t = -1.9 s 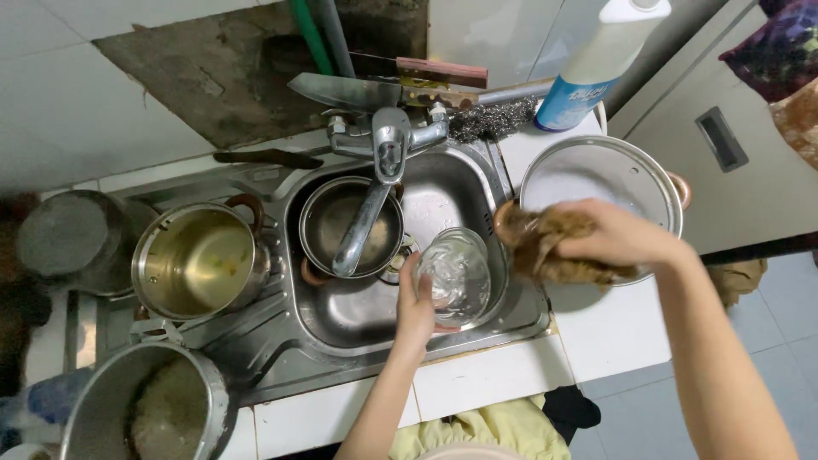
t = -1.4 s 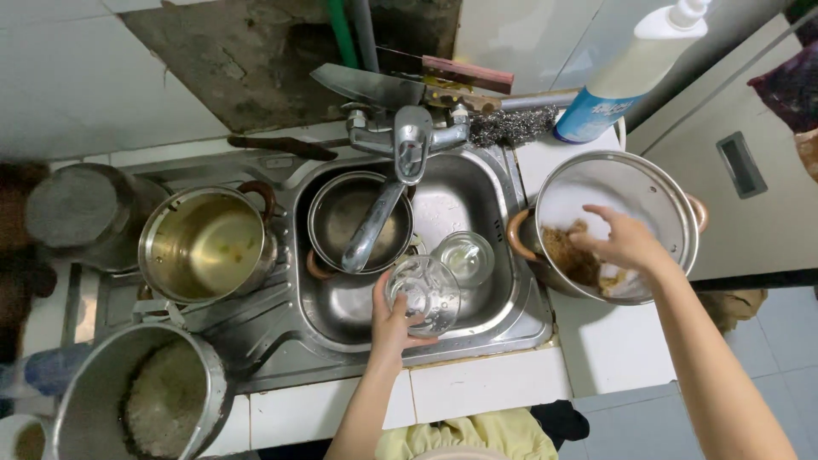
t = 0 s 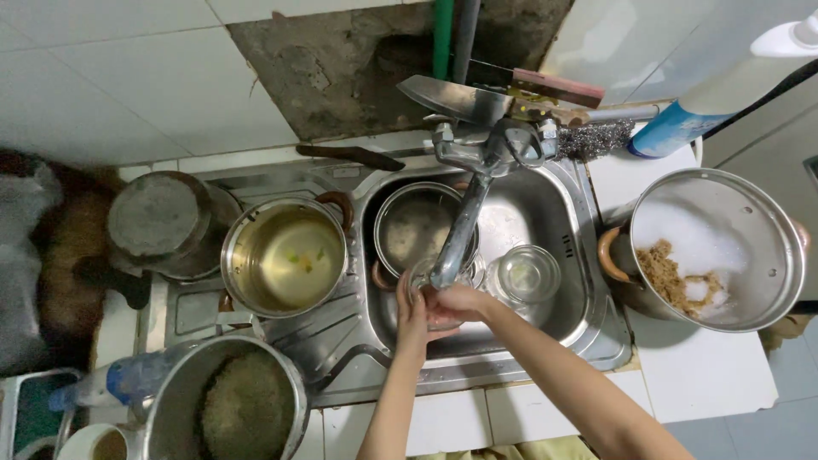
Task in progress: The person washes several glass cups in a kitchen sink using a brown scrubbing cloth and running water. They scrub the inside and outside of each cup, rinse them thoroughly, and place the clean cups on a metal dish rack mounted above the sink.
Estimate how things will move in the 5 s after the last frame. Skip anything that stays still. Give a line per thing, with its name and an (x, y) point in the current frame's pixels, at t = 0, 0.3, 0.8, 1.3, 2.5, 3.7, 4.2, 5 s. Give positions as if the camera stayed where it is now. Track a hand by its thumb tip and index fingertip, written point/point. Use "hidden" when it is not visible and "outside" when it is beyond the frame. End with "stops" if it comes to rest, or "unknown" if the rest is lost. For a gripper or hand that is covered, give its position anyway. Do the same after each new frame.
clear glass cup: (442, 289) (437, 294) (434, 296) (436, 300) (473, 308) (440, 312) (439, 305) (447, 309)
left hand: (418, 289)/(408, 273) (409, 288)/(406, 278) (410, 283)/(406, 273) (409, 282)/(405, 271) (456, 279)/(468, 279) (403, 278)/(417, 290) (402, 281)/(411, 291) (404, 274)/(421, 289)
right hand: (423, 281)/(413, 287) (416, 291)/(412, 294) (420, 277)/(415, 276) (422, 298)/(417, 297) (502, 296)/(494, 314) (440, 289)/(440, 283) (456, 264)/(453, 254) (431, 291)/(427, 281)

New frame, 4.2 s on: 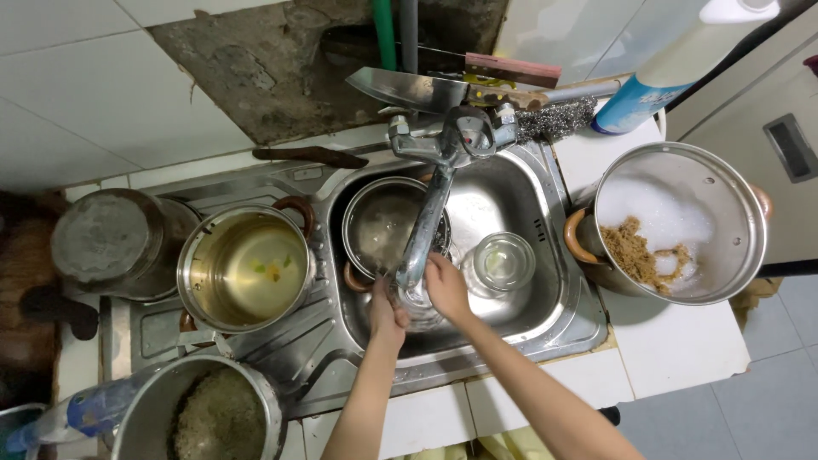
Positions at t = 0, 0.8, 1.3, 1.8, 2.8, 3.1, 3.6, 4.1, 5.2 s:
clear glass cup: (419, 300) (428, 303) (415, 267) (414, 285) (444, 285) (439, 294) (419, 293) (405, 283) (415, 270)
left hand: (382, 278)/(391, 288) (383, 271)/(400, 285) (378, 265)/(391, 274) (382, 270)/(397, 270) (418, 273)/(439, 275) (420, 285)/(432, 283) (387, 281)/(409, 281) (375, 277)/(401, 276) (401, 274)/(404, 270)
right hand: (432, 258)/(429, 248) (409, 288)/(404, 277) (418, 283)/(434, 248) (402, 311)/(393, 285) (450, 317)/(446, 312) (427, 270)/(418, 271) (394, 290)/(402, 304) (388, 273)/(383, 282) (447, 219)/(447, 213)

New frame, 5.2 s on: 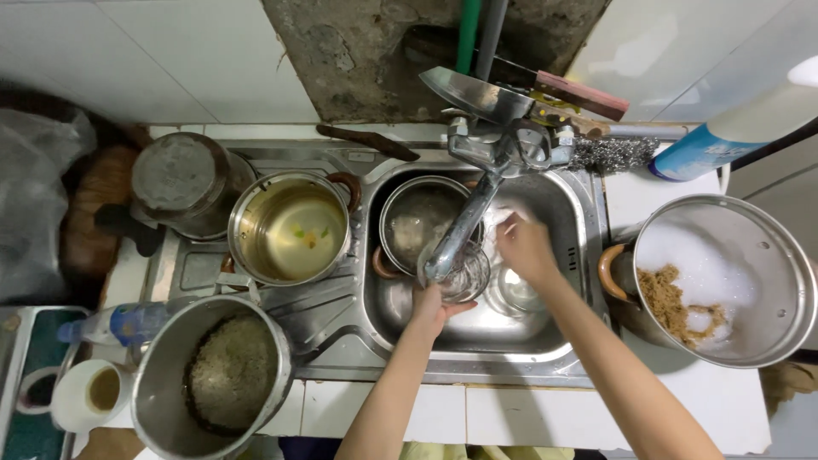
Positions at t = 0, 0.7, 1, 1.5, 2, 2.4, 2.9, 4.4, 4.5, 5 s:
clear glass cup: (455, 271) (404, 211) (410, 180) (481, 140) outside hidden hidden hidden hidden hidden
chrome faucet lever: (528, 144) (522, 156) (547, 156) stops
left hand: (441, 272)/(444, 269) (388, 229)/(364, 183) (377, 191)/(415, 155) (440, 139)/(438, 111) outside unknown
right hand: (500, 226)/(501, 220) (512, 242)/(508, 189) (542, 253)/(536, 205) (573, 238)/(553, 183) outside unknown

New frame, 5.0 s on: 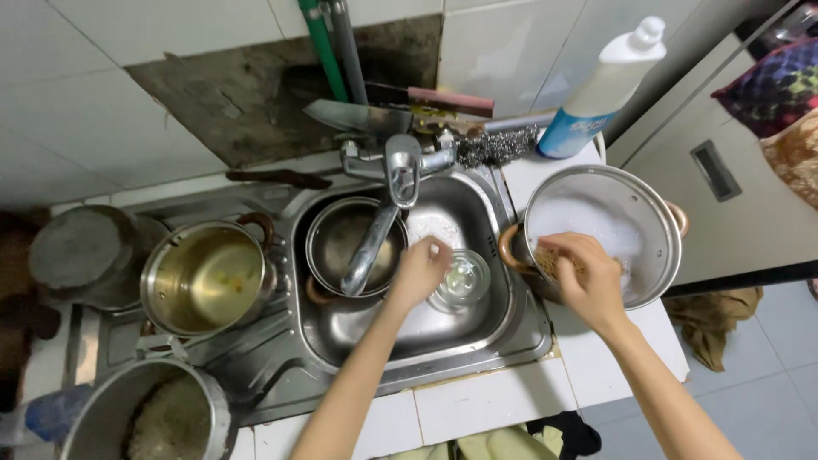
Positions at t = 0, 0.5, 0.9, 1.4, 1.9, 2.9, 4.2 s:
brown scrubbing cloth: (552, 262) (547, 278) (552, 256) (557, 275) (538, 253) (571, 242) (592, 248)
clear glass cup: (461, 276) (449, 295) (452, 298) (448, 286) (450, 292) (431, 282) (431, 286)
left hand: (446, 251)/(449, 254) (434, 300)/(417, 302) (435, 305)/(429, 304) (426, 297)/(410, 275) (427, 306)/(453, 284) (425, 306)/(411, 282) (424, 299)/(406, 282)
right hand: (562, 259)/(543, 243) (543, 306)/(539, 261) (545, 249)/(542, 245) (549, 295)/(547, 257) (531, 250)/(537, 257) (574, 214)/(561, 225) (587, 220)/(590, 211)

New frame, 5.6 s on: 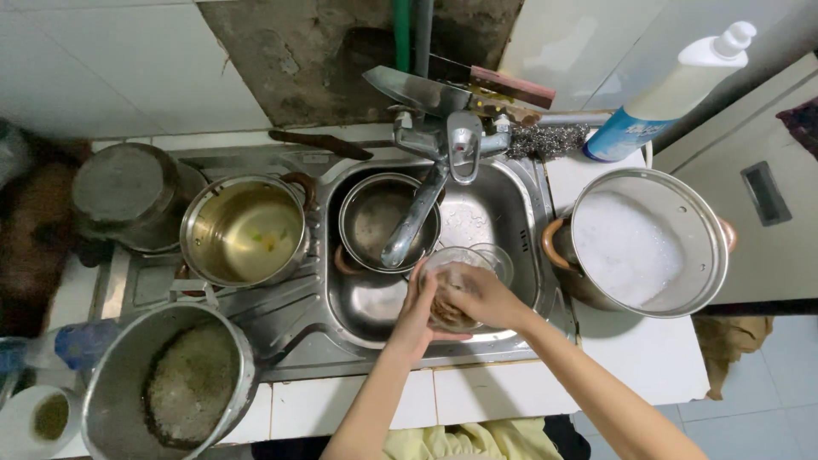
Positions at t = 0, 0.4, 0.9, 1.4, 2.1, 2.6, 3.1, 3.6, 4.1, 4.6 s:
brown scrubbing cloth: (450, 302) (452, 274) (453, 264) (455, 265) (461, 275) (474, 267) (476, 279) (486, 303) (545, 244) (507, 232)
clear glass cup: (456, 286) (460, 276) (462, 272) (462, 272) (470, 278) (482, 266) (485, 269) (488, 278) (486, 264) (488, 299)
left hand: (431, 276)/(426, 256) (431, 270)/(430, 252) (435, 269)/(432, 252) (437, 268)/(432, 248) (440, 272)/(437, 250) (460, 262)/(451, 238) (466, 256)/(462, 234) (459, 264)/(459, 242) (459, 248)/(476, 247) (491, 289)/(486, 271)
right hand: (448, 288)/(442, 265) (448, 274)/(456, 254) (459, 277)/(469, 253) (448, 281)/(459, 267) (462, 283)/(457, 253) (480, 275)/(477, 254) (481, 299)/(490, 286) (486, 323)/(487, 300) (554, 257)/(551, 228) (506, 228)/(509, 210)

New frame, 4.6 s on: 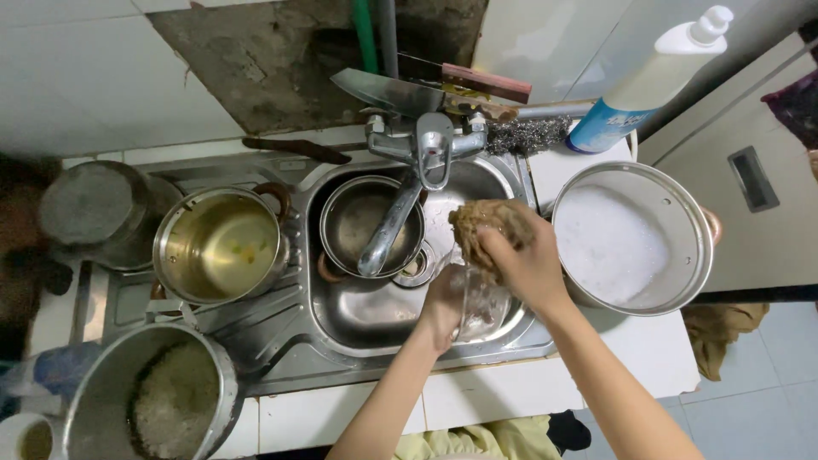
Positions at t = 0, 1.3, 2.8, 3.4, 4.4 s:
brown scrubbing cloth: (487, 234) (515, 279) (512, 261) (499, 250) (500, 294)
clear glass cup: (476, 299) (470, 273) (464, 269) (469, 307) (455, 273)
left hand: (478, 289)/(473, 270) (465, 259)/(457, 258) (469, 262)/(456, 254) (455, 278)/(475, 272) (441, 250)/(434, 241)
right hand: (485, 230)/(489, 211) (517, 268)/(500, 250) (520, 258)/(513, 237) (505, 261)/(494, 254) (509, 275)/(490, 260)

